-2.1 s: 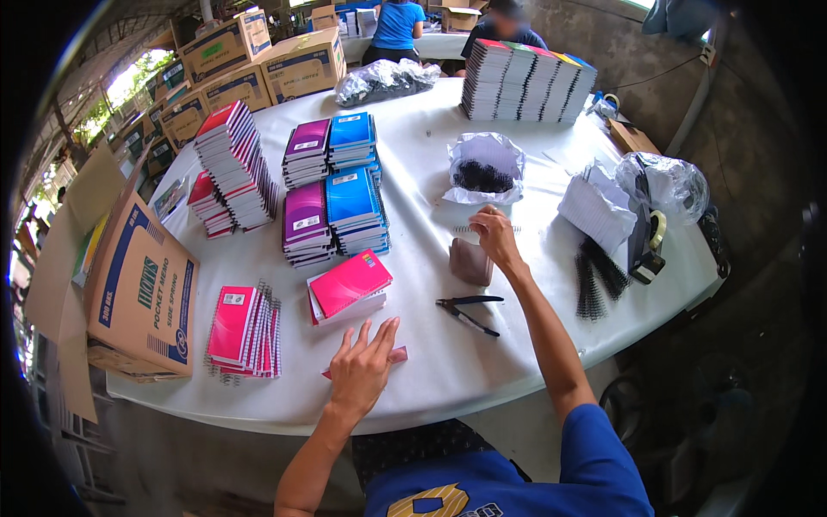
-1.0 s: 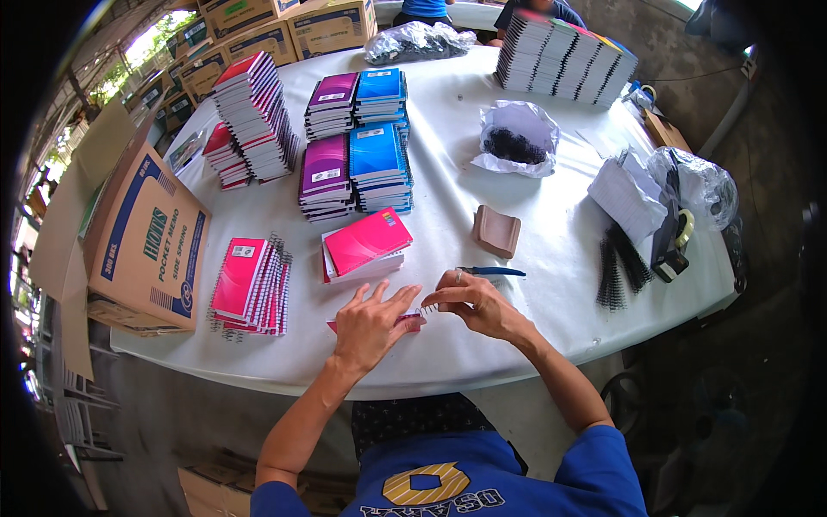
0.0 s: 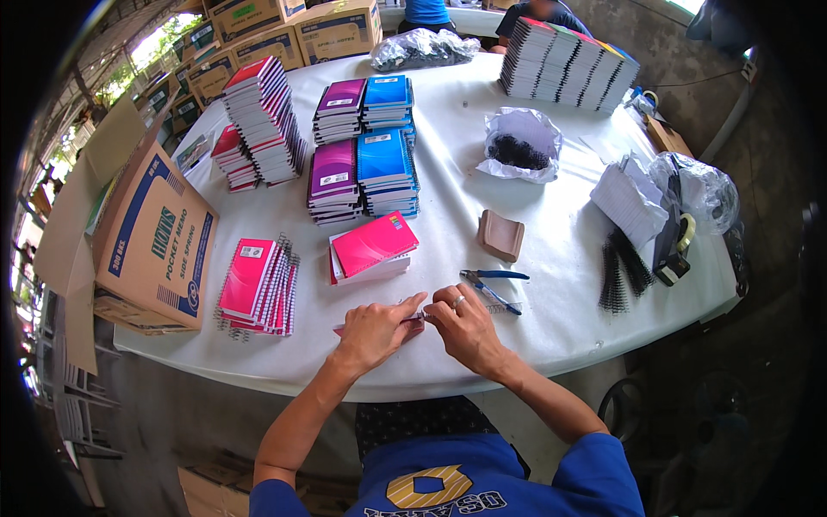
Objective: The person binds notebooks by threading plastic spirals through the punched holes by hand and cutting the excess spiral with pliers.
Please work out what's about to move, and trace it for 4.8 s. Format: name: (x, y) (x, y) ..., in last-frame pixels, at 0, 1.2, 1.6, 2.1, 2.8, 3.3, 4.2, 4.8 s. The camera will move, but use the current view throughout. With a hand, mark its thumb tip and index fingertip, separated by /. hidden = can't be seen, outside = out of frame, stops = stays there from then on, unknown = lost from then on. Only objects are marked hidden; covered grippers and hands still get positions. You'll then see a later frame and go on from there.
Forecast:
pink pocket notebook: (380, 324) (378, 325) (380, 326) (380, 325) (380, 326) (394, 357) (399, 334) (395, 338)
blue-handled pliers: (492, 286) (477, 315) (440, 325) (437, 327) (452, 323) (528, 295) stops
brown curved pad: (500, 235) (500, 235) (500, 235) (500, 235) (500, 235) (505, 234) (434, 316) (429, 307)
black spiral coil: (463, 311) (447, 304) (450, 293) (447, 292) (451, 301) (464, 366) (455, 327) (448, 334)
left hand: (419, 325)/(423, 292) (426, 322)/(421, 287) (421, 316)/(419, 283) (420, 315)/(416, 281) (421, 320)/(425, 285) (417, 367)/(435, 314) (407, 340)/(406, 285) (399, 334)/(344, 271)
right hand: (430, 321)/(432, 310) (460, 330)/(481, 303) (432, 343)/(458, 320) (430, 343)/(455, 326) (445, 334)/(464, 329) (501, 264)/(496, 233) (463, 322)/(425, 309) (438, 310)/(420, 303)

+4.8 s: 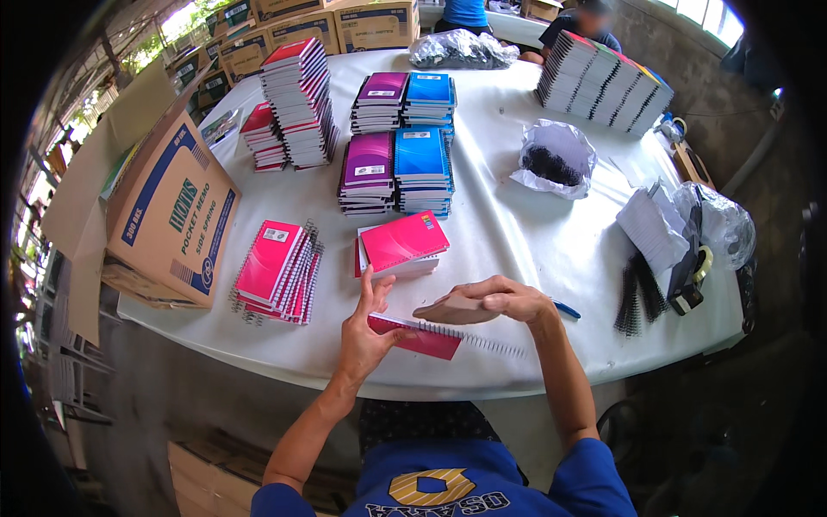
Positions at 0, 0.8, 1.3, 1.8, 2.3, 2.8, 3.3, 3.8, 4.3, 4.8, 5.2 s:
pink pocket notebook: (416, 337) (435, 359) (428, 364) (436, 344) (432, 341) (441, 342) (431, 334) (436, 318) (431, 316) (420, 318) (267, 254)
blue-handled pliers: (561, 310) (561, 310) (561, 310) (561, 310) (561, 310) (561, 310) (561, 310) (546, 308) (462, 370) (457, 365) (537, 278)
brown curved pad: (456, 310) (467, 330) (453, 345) (459, 327) (439, 326) (437, 315) (471, 275) stops
black spiral coil: (470, 339) (459, 345) (479, 366) (475, 344) (464, 351) (457, 339) (455, 331) (438, 309) (444, 314) (433, 314) (287, 258)
left hand: (420, 334)/(371, 264) (416, 351)/(393, 299) (418, 367)/(406, 313) (421, 341)/(408, 291) (421, 337)/(412, 293) (418, 340)/(413, 295) (418, 338)/(421, 303) (422, 328)/(423, 297) (441, 345)/(429, 304) (426, 339)/(419, 301) (286, 315)/(280, 256)
right hand: (465, 314)/(444, 305) (476, 332)/(465, 322) (469, 362)/(440, 341) (468, 338)/(443, 315) (456, 337)/(436, 321) (441, 328)/(431, 309) (424, 345)/(427, 318) (523, 296)/(532, 267) (457, 379)/(461, 350) (452, 364)/(450, 361) (534, 277)/(540, 262)

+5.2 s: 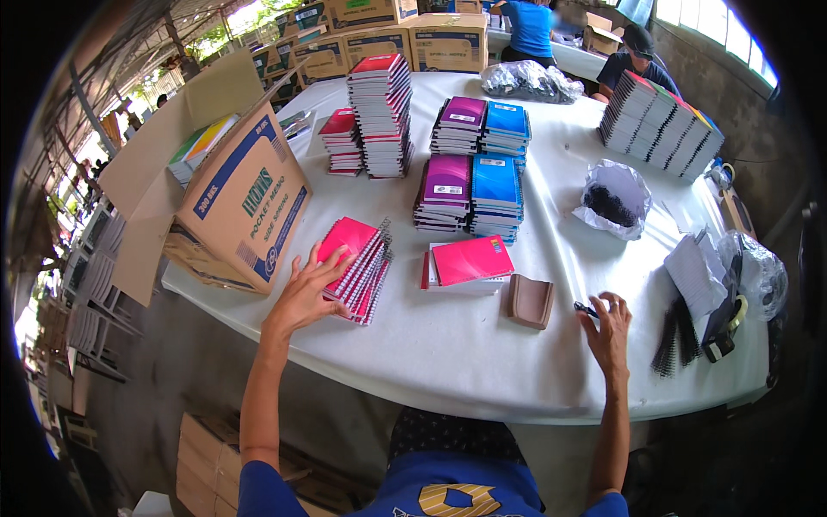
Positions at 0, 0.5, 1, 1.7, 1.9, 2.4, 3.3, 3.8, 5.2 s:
pink pocket notebook: (472, 260) (478, 255) (472, 279) (543, 296) (542, 317) (533, 346) (512, 350) (497, 348) (498, 345)
pink cover sheet: hidden hidden hidden (447, 252) (446, 257) (470, 240) (449, 276) (456, 269) (456, 269)
left hand: (352, 313)/(355, 257) (449, 297)/(442, 243) (445, 275)/(457, 252) (449, 259)/(435, 250) (432, 260)/(387, 230) (440, 229)/(494, 201) (482, 261)/(515, 251) (485, 353)/(452, 295) (516, 356)/(525, 317)
right hand: (587, 312)/(593, 298) (499, 251)/(513, 248) (483, 306)/(496, 285) (558, 309)/(570, 307) (556, 327)/(567, 324) (546, 353)/(558, 344) (528, 358)/(538, 349) (503, 357)/(511, 349) (595, 316)/(594, 305)

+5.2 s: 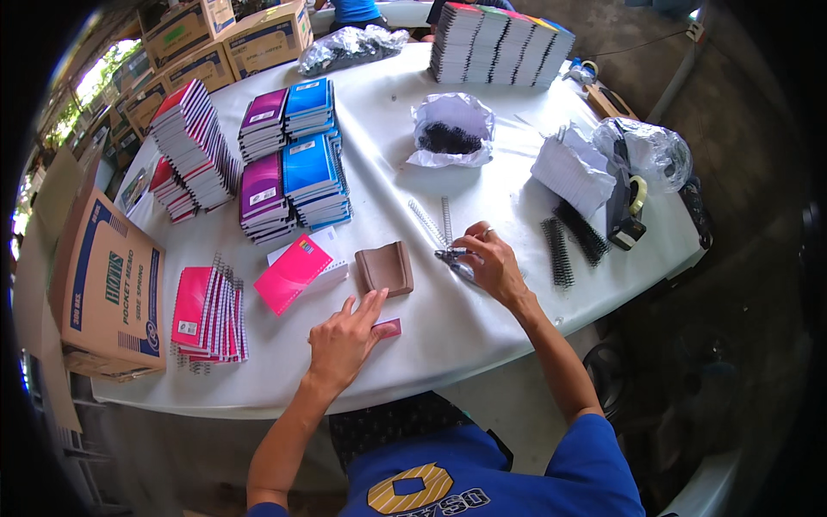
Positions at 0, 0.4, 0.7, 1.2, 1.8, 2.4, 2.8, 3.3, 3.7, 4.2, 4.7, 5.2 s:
pink pocket notebook: (359, 333) (362, 334) (362, 331) (355, 339) (364, 340) (362, 335) (362, 337) (361, 331) (370, 330) (372, 328) (368, 322) (375, 319)
blue-handled pliers: (463, 262) (463, 262) (463, 262) (463, 262) (463, 262) (463, 262) (463, 262) (463, 262) (463, 262) (463, 262) (466, 262) (396, 360)
brown curved pad: (384, 269) (384, 269) (384, 269) (384, 269) (398, 302) (395, 309) (390, 316) (378, 310) (370, 310) (360, 306) (403, 268) (403, 268)
black spiral coil: (463, 262) (438, 307) (435, 309) (430, 330) (428, 312) (431, 324) (404, 327) (398, 331) (397, 329) (376, 324) (369, 318) (374, 313)
left hand: (391, 332)/(382, 291) (389, 328)/(387, 287) (391, 328)/(388, 286) (400, 339)/(398, 298) (374, 341)/(362, 280) (367, 341)/(363, 278) (362, 347)/(357, 294) (360, 333)/(305, 275) (363, 331)/(309, 276) (358, 332)/(313, 280) (358, 337)/(349, 300) (375, 345)/(361, 308)
right hand: (464, 257)/(457, 247) (411, 317)/(398, 305) (412, 321)/(399, 309) (416, 330)/(406, 322) (416, 306)/(396, 296) (416, 317)/(398, 305) (418, 321)/(389, 311) (401, 311)/(382, 308) (397, 310)/(378, 305) (374, 312)/(369, 302) (463, 274)/(467, 240) (403, 369)/(401, 338)

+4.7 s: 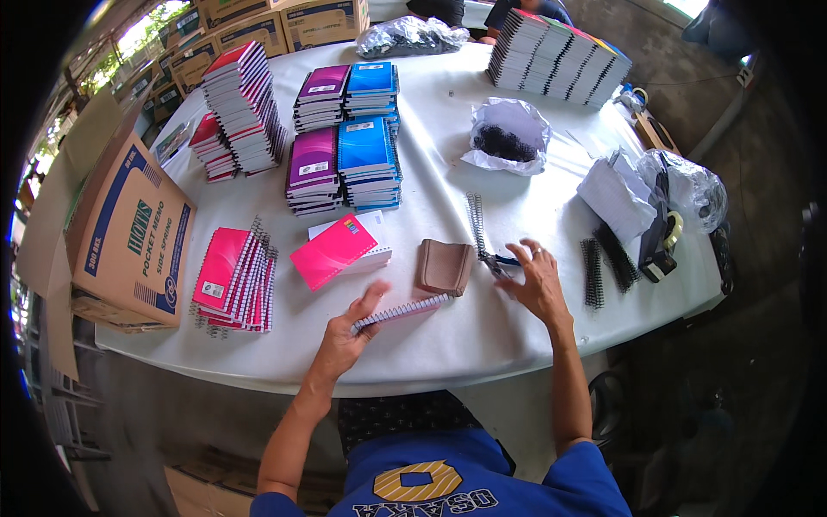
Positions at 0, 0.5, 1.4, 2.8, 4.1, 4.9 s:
pink pocket notebook: (401, 311) (408, 310) (377, 290) (222, 252) stops
pink pocket notebook: (358, 243) (358, 243) (358, 243) (357, 243) (356, 257) (387, 319)
pink cover sheet: (333, 251) (333, 251) (333, 251) (346, 239) (353, 253) hidden
blue-handled pliers: (505, 268) (432, 355) (431, 340) (513, 300) stops
black spiral coil: (406, 308) (411, 304) (390, 291) (204, 251) stops
left hand: (390, 325)/(387, 287) (406, 335)/(398, 297) (363, 320)/(377, 279) (307, 300)/(304, 253) (349, 254)/(350, 235) (366, 330)/(302, 265)
right hand: (499, 279)/(508, 246) (431, 363)/(435, 332) (436, 345)/(435, 337) (382, 232)/(399, 216) (425, 276)/(421, 271) (406, 321)/(404, 309)

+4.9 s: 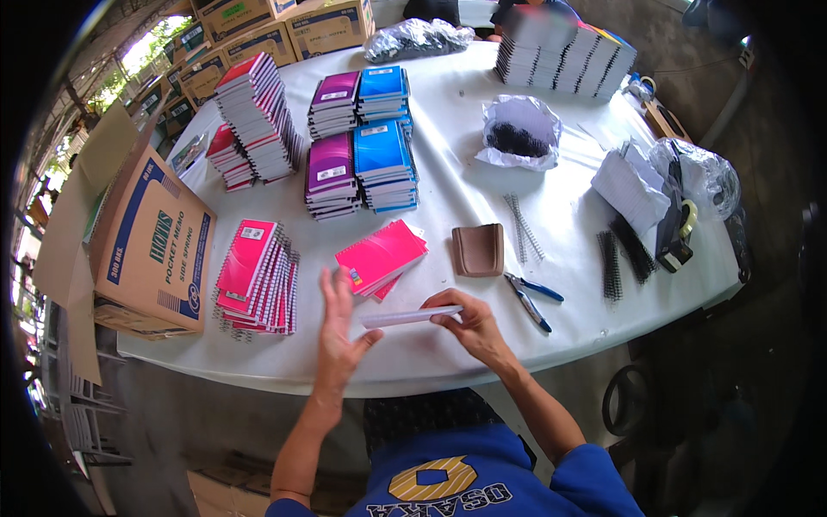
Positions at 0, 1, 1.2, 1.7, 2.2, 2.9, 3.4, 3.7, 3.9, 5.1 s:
blue-handled pliers: (531, 296) (531, 296) (531, 296) (531, 296) (531, 296) (531, 296) (531, 296) (528, 291) (560, 279) (543, 288)
black spiral coil: (519, 230) (522, 226) (528, 221) (483, 297) (479, 304) (480, 312) (486, 323) (492, 321) (490, 307) (489, 306)
left hand: (390, 327)/(326, 265) (443, 328)/(442, 286) (442, 328)/(440, 286) (436, 321)/(442, 283) (436, 322)/(445, 280) (444, 325)/(454, 290) (448, 326)/(456, 294) (460, 326)/(463, 293) (458, 322)/(458, 289) (453, 318)/(460, 282)
right hand: (430, 318)/(428, 305) (509, 208)/(520, 208) (515, 211)/(523, 210) (471, 309)/(465, 293) (470, 315)/(464, 301) (468, 318)/(458, 304) (502, 306)/(486, 296) (533, 306)/(536, 277) (544, 301)/(556, 273) (524, 302)/(544, 278)

